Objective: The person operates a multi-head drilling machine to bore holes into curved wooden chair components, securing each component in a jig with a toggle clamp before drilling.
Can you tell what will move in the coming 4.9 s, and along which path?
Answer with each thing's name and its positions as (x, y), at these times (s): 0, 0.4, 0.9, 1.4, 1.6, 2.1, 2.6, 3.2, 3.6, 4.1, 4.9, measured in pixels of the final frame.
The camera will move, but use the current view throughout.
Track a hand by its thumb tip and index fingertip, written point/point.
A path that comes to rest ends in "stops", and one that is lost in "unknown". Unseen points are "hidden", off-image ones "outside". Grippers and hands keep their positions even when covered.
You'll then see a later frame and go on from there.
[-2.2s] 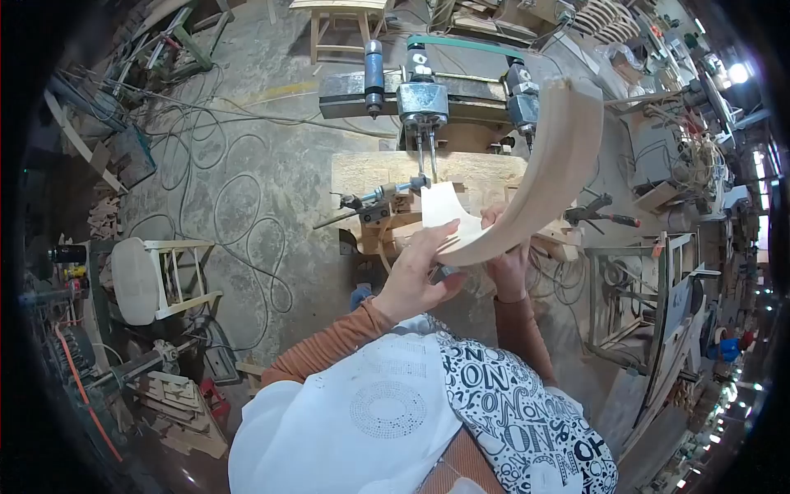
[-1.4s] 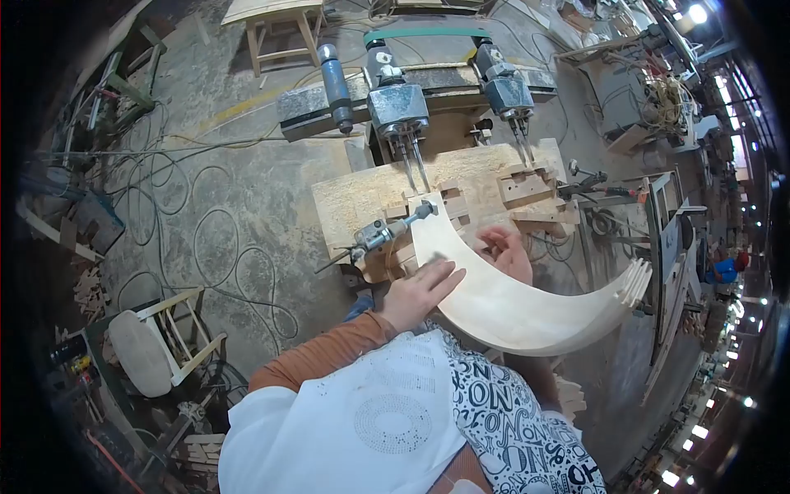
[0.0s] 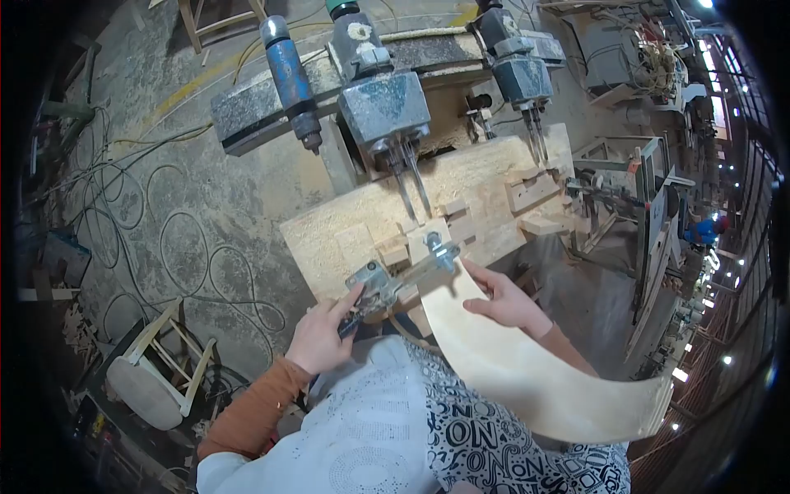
curved wooden chair backrest: (525, 377) (525, 372) (530, 334) (530, 422) (533, 410) (526, 383) (528, 383) (537, 387) (541, 390) (547, 396) (548, 401)
toggle clamp with black handle: (374, 289) (374, 288) (370, 281) (369, 271) (369, 277) (372, 282) (373, 279) (369, 277) stops
wooden sliding jig table: (438, 216) (438, 216) (438, 216) (438, 216) (438, 216) (438, 216) (438, 216) (441, 199) (440, 197) (440, 200) (438, 193)
left hand: (350, 332)/(357, 285) (350, 325)/(363, 288) (350, 320)/(358, 289) (349, 311)/(352, 283) (349, 311)/(352, 285) (361, 317)/(374, 281) (352, 315)/(372, 281) (353, 316)/(371, 281) (351, 316)/(369, 281) (350, 316)/(368, 281) (344, 315)/(362, 277)
right hand: (465, 309)/(463, 262) (466, 305)/(462, 263) (489, 280)/(472, 278) (640, 477)/(686, 441) (653, 418)/(667, 392) (632, 436)/(632, 425) (631, 438)/(624, 430) (643, 436)/(637, 429) (649, 440)/(639, 430) (649, 446)/(643, 426) (651, 454)/(648, 432)

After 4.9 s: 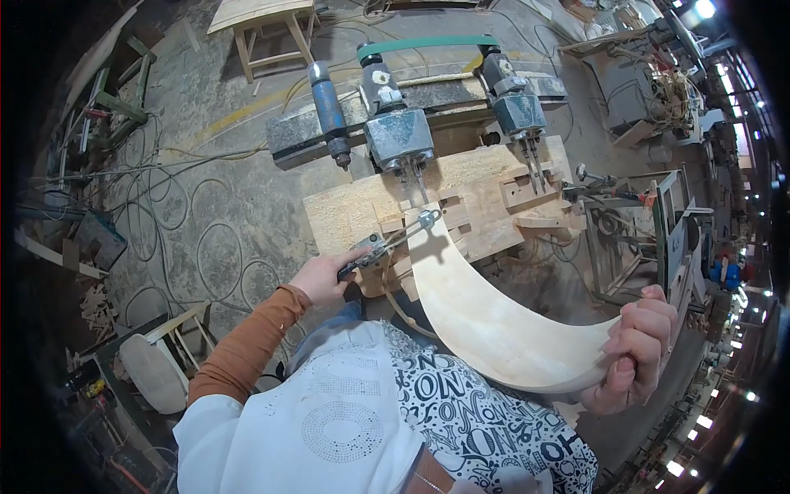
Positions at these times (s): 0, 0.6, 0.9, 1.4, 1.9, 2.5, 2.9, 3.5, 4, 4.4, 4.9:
curved wooden chair backrest: (512, 343) (496, 352) (485, 350) (499, 347) (519, 347) (552, 343) (557, 284) (635, 321) (623, 266) (617, 257) (612, 267)
toggle clamp with black handle: (370, 251) (369, 252) (368, 253) (372, 262) (378, 265) stops
wooden sliding jig table: (444, 207) (447, 205) (447, 205) (459, 216) stops
left hand: (348, 279)/(366, 249) (348, 280)/(365, 250) (345, 282)/(365, 252) (357, 290)/(358, 264) (351, 341)/(374, 313) (498, 377)/(514, 330) (597, 353)/(598, 333) (625, 340)/(644, 316) (571, 261)/(588, 246) (571, 248)/(588, 234) (572, 247)/(589, 231)
right hand: (621, 361)/(611, 338) (615, 361)/(618, 320) (616, 353)/(646, 307) (541, 389)/(642, 331) (578, 376)/(656, 347) (644, 400)/(652, 369) (592, 338)/(579, 331) (678, 346)/(675, 323) (661, 294)/(660, 273) (659, 275)/(656, 254) (652, 263)/(653, 247)

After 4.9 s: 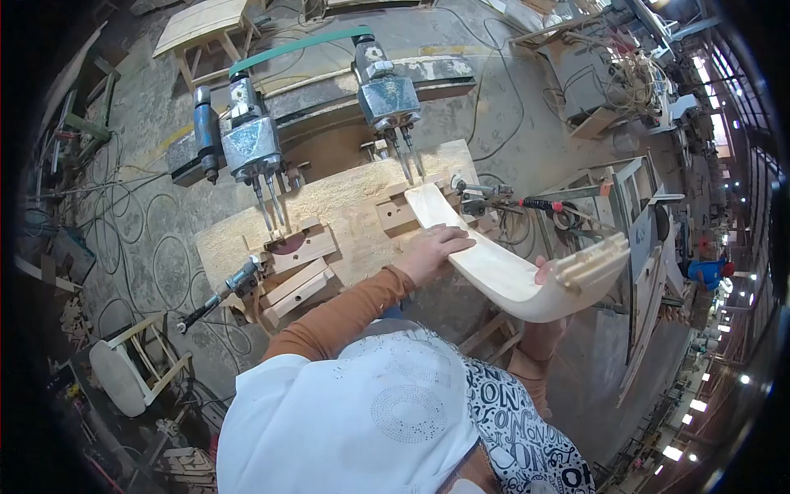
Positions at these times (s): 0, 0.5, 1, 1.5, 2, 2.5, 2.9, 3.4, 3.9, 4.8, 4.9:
curved wooden chair backrest: (518, 284) (502, 282) (498, 275) (504, 282) (507, 285) (508, 296) (494, 297) (486, 291) (491, 289) (490, 296) (494, 301)
left hand: (452, 263)/(472, 242) (446, 256)/(471, 239) (446, 257)/(471, 235) (445, 256)/(474, 240) (431, 377)/(449, 361) (444, 397)/(461, 391) (451, 382)/(464, 380) (423, 319)/(434, 300) (433, 265)/(459, 240) (437, 257)/(456, 238) (437, 258)/(456, 239)
right hand: (551, 289)/(561, 265) (551, 302)/(546, 301) (533, 296)/(550, 299) (560, 295)/(555, 288) (575, 308)/(568, 262) (540, 291)/(561, 278) (543, 303)/(542, 299) (540, 310)/(539, 304) (540, 319)/(534, 310) (544, 283)/(536, 290) (546, 251)/(549, 242)

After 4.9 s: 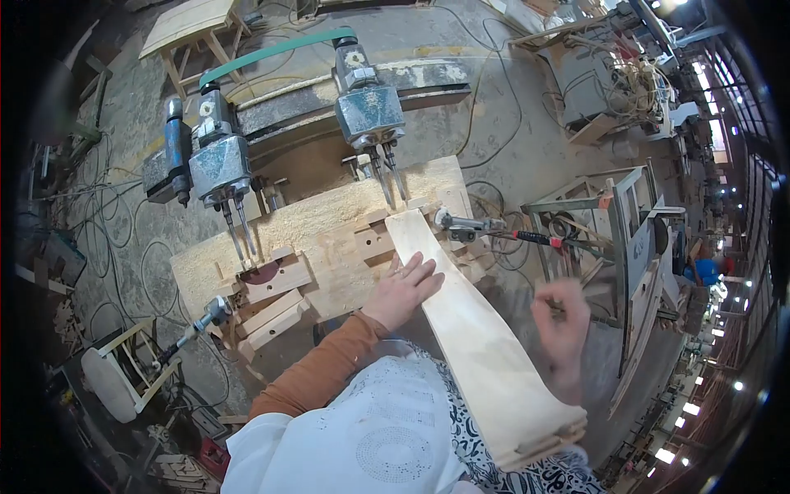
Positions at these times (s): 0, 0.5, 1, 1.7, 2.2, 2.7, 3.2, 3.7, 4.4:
curved wooden chair backrest: (479, 343) (462, 326) (458, 324) (457, 322) (472, 359) (470, 318) (477, 323) (482, 329) (487, 335)
right hand: (539, 304)/(543, 294) (526, 245)/(528, 237) (504, 246)/(490, 231) (497, 243)/(489, 223) outside/(586, 476) (487, 443)/(504, 424) (489, 427)/(507, 416) (495, 419)/(505, 412) (527, 427)/(524, 452)

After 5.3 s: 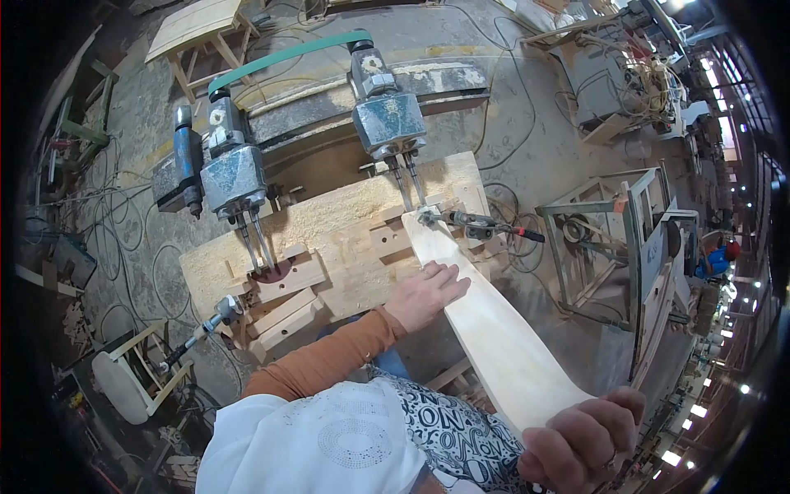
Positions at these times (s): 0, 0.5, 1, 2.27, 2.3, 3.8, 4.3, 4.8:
curved wooden chair backrest: (500, 343) (505, 345) (507, 347) (495, 351) (495, 352) (505, 353) (510, 357) (541, 389)
left hand: (441, 297)/(465, 282) (444, 297)/(465, 283) (442, 296)/(469, 282) (445, 297)/(466, 283) (445, 297)/(466, 284) (441, 298)/(462, 286) (439, 297)/(460, 289) (437, 376)/(460, 364)
right hand: (521, 456)/(536, 447) (521, 457)/(540, 442) (628, 437)/(615, 477) (539, 458)/(552, 440) (537, 460)/(551, 441) (517, 244)/(513, 230) (541, 247)/(542, 229) (584, 351)/(568, 299)

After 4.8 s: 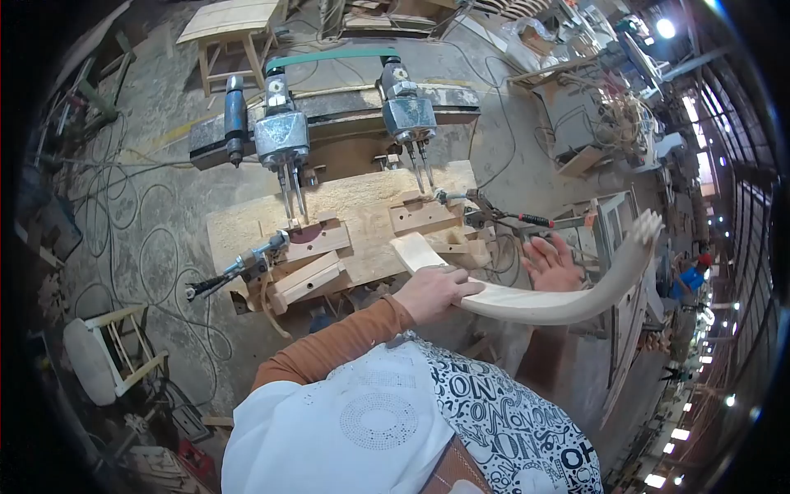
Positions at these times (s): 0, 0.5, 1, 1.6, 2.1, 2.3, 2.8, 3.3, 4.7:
curved wooden chair backrest: (543, 306) (460, 352) (461, 442) outside (323, 477) (290, 473) (275, 487) outside outside
left hand: (456, 305)/(477, 290) (434, 324)/(476, 331) (466, 442)/(494, 459) (444, 478)/(450, 489) (360, 464)/(371, 480) (352, 413)/(363, 426) (328, 374)/(346, 377) (299, 449)/(314, 441) outside
right hand: (572, 264)/(553, 233) (518, 430)/(511, 398) (433, 479)/(446, 460) outside (286, 473)/(288, 470) (256, 466)/(255, 461) (243, 477)/(246, 470) outside outside

